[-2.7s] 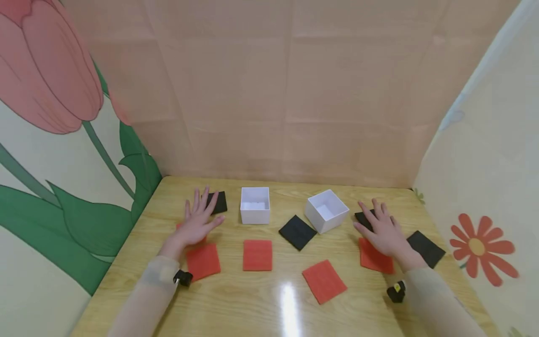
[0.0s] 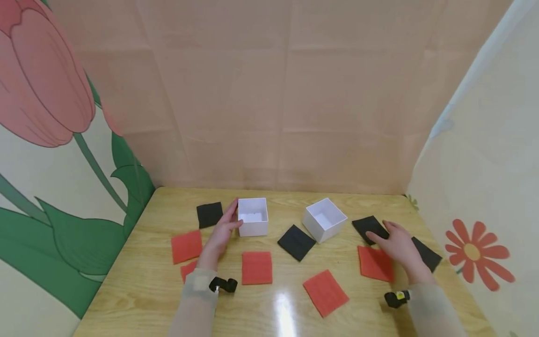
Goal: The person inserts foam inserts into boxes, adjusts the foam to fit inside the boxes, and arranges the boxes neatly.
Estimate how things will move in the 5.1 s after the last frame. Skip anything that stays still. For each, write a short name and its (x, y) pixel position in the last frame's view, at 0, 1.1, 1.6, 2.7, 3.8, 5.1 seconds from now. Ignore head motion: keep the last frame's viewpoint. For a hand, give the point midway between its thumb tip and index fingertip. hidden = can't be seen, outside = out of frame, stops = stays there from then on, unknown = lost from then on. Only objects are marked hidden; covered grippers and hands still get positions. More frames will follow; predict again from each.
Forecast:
black foam square: (369, 228) (364, 226) (363, 225) (367, 222) (364, 198) (286, 199)
right hand: (386, 227) (377, 229) (377, 228) (380, 222) (374, 199) (297, 200)

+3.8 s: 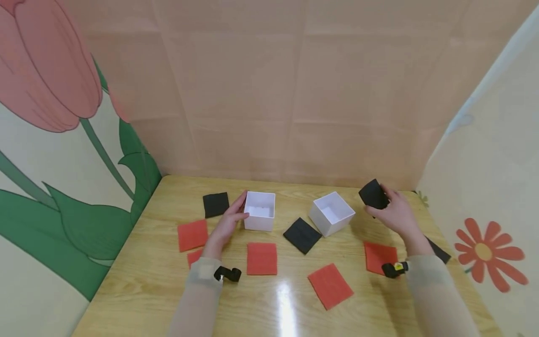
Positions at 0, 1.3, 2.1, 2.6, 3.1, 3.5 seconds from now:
black foam square: (374, 195) (294, 194) (270, 201) (266, 202) (261, 203) (260, 204)
right hand: (383, 195) (304, 194) (278, 202) (275, 202) (270, 202) (270, 203)

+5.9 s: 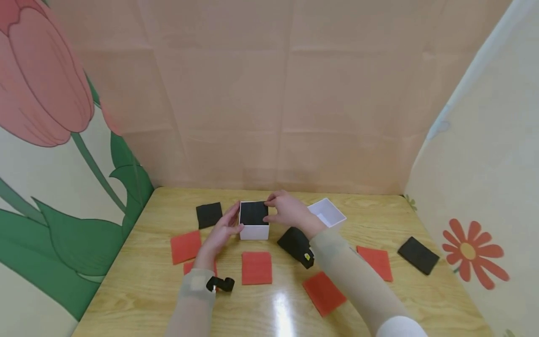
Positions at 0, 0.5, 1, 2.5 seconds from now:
right hand: (275, 213) (274, 215) (262, 214) (259, 218)

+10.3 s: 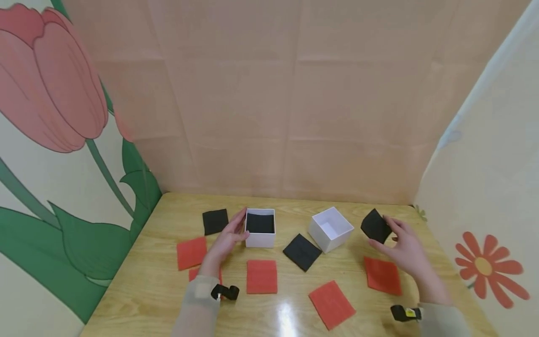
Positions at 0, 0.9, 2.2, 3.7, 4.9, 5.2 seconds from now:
black foam square: (376, 227) (318, 220) (271, 223) (260, 221) stops
right hand: (386, 229) (329, 220) (281, 224) (269, 221) (280, 219) (280, 220)

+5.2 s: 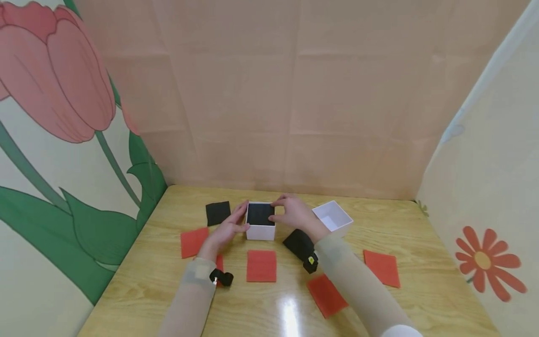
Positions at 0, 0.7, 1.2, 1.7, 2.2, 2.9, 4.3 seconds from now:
right hand: (279, 213) (273, 213) (273, 216) (268, 216) (265, 216) (275, 209) (304, 241)

